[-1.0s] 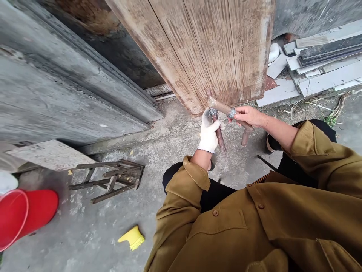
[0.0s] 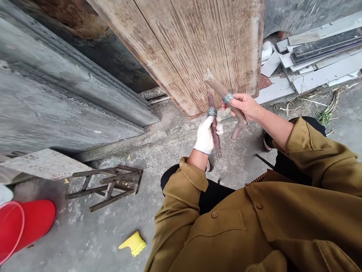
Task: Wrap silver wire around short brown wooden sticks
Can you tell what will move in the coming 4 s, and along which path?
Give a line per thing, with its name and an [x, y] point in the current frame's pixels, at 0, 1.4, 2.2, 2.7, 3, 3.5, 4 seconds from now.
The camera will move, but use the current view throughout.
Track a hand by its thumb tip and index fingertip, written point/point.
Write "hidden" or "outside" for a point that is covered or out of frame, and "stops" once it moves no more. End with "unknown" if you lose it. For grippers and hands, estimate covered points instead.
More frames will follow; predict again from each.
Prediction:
short dark reddish-brown stick with wire wrap: [214, 124] [214, 109] [218, 120] [221, 122] [222, 124] [223, 126] [226, 129]
bent light brown stick with wire wrap: [231, 102] [218, 121] [230, 104] [228, 106] [227, 108] [227, 109] [228, 111]
left hand: [215, 115]/[215, 117] [214, 109]/[212, 104] [220, 117]/[216, 109] [222, 117]/[215, 111] [222, 120]/[218, 114] [222, 121]/[219, 115] [218, 123]/[214, 111]
right hand: [230, 100]/[224, 104] [219, 126]/[219, 120] [223, 112]/[228, 106] [222, 114]/[226, 108] [222, 116]/[225, 110] [223, 118]/[226, 111] [226, 120]/[230, 114]

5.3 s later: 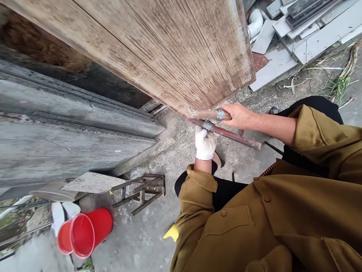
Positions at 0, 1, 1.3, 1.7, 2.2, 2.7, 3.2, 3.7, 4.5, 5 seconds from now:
short dark reddish-brown stick with wire wrap: [223, 132] [223, 127] [222, 127] [220, 125] [225, 125] [230, 128] [226, 122] [226, 132] [215, 124] [216, 125]
bent light brown stick with wire wrap: [221, 115] [220, 115] [221, 115] [221, 115] [222, 115] [219, 120] [219, 111] [220, 104] [218, 100] [216, 98]
left hand: [205, 127]/[206, 118] [215, 125]/[213, 119] [216, 130]/[213, 122] [215, 124]/[212, 118] [225, 129]/[219, 118] [219, 125]/[217, 126] [221, 127]/[216, 115] [211, 116]/[220, 116] [208, 119]/[204, 113] [199, 117]/[202, 112]
right hand: [222, 123]/[223, 118] [221, 122]/[221, 117] [221, 122]/[220, 116] [221, 122]/[219, 115] [227, 120]/[224, 115] [221, 121]/[215, 118] [221, 118]/[218, 110] [218, 115]/[215, 107] [211, 111]/[214, 104] [209, 109]/[212, 103]

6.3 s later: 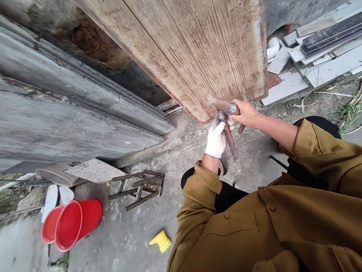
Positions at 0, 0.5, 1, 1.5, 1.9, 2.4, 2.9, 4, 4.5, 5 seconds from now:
short dark reddish-brown stick with wire wrap: [227, 133] [225, 131] [220, 132] [224, 128] [224, 121] [226, 129] [228, 127] [225, 128] [226, 127] [224, 133]
left hand: [226, 122]/[224, 115] [225, 124]/[223, 114] [219, 122]/[222, 122] [220, 118]/[218, 116] [225, 119]/[219, 116] [224, 120]/[221, 118] [221, 119]/[222, 117] stops

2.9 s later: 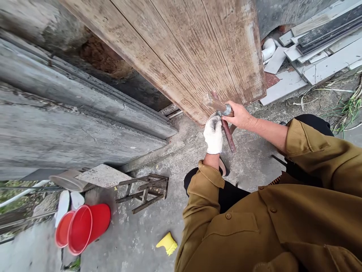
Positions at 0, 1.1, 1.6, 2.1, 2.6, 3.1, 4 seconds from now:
short dark reddish-brown stick with wire wrap: [226, 128] [222, 130] [222, 129] [220, 136] [225, 138] [224, 136] [218, 124]
bent light brown stick with wire wrap: [227, 110] [229, 113] [230, 109] [230, 115] [230, 115] [231, 114] [228, 127]
right hand: [223, 118]/[222, 108] [224, 119]/[225, 112] [224, 119]/[226, 112] [228, 123]/[226, 117] [228, 124]/[227, 118] [228, 123]/[227, 117] [234, 126]/[230, 123]

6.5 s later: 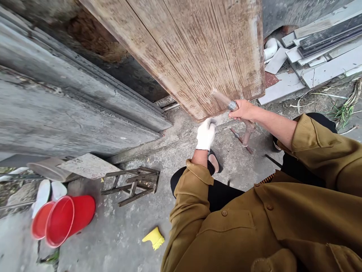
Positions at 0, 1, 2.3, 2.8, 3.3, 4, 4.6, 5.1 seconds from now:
bent light brown stick with wire wrap: [234, 107] [240, 109] [246, 103] [239, 114] [245, 133] [237, 114] [246, 136] [241, 112]
left hand: [214, 126]/[213, 122] [236, 130]/[237, 133] [228, 124]/[232, 125] [235, 129]/[236, 131] [237, 136]/[238, 136] [233, 127]/[235, 130] [228, 128]/[227, 131] [233, 129]/[232, 132]
right hand: [229, 117]/[232, 111] [238, 112]/[241, 113] [246, 101]/[244, 108] [239, 119]/[240, 114] [250, 137]/[242, 138] [238, 118]/[227, 109] [250, 137]/[242, 138] [239, 118]/[230, 112]

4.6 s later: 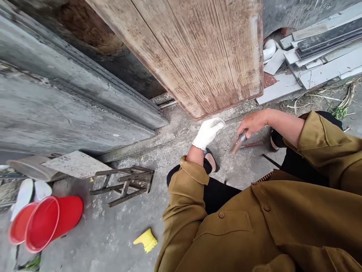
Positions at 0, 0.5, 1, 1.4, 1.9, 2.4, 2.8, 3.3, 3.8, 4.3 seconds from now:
bent light brown stick with wire wrap: [244, 134] [240, 109] [246, 127] [241, 113] [248, 132] [240, 112] [247, 133] [240, 103] [243, 120] [243, 119]
left hand: [226, 125]/[225, 128] [232, 127]/[231, 130] [232, 132]/[231, 134] [234, 124]/[234, 128] [238, 134]/[236, 137] [238, 127]/[239, 132] [241, 138]/[239, 140] [238, 128]/[237, 133] [232, 125]/[232, 126] [238, 133]/[237, 137]
right hand: [248, 135]/[240, 136] [238, 115]/[229, 109] [249, 131]/[241, 130] [239, 117]/[230, 112] [253, 136]/[246, 136] [239, 116]/[231, 111] [251, 139]/[245, 138] [237, 107]/[232, 102] [243, 124]/[232, 121] [245, 121]/[240, 117]

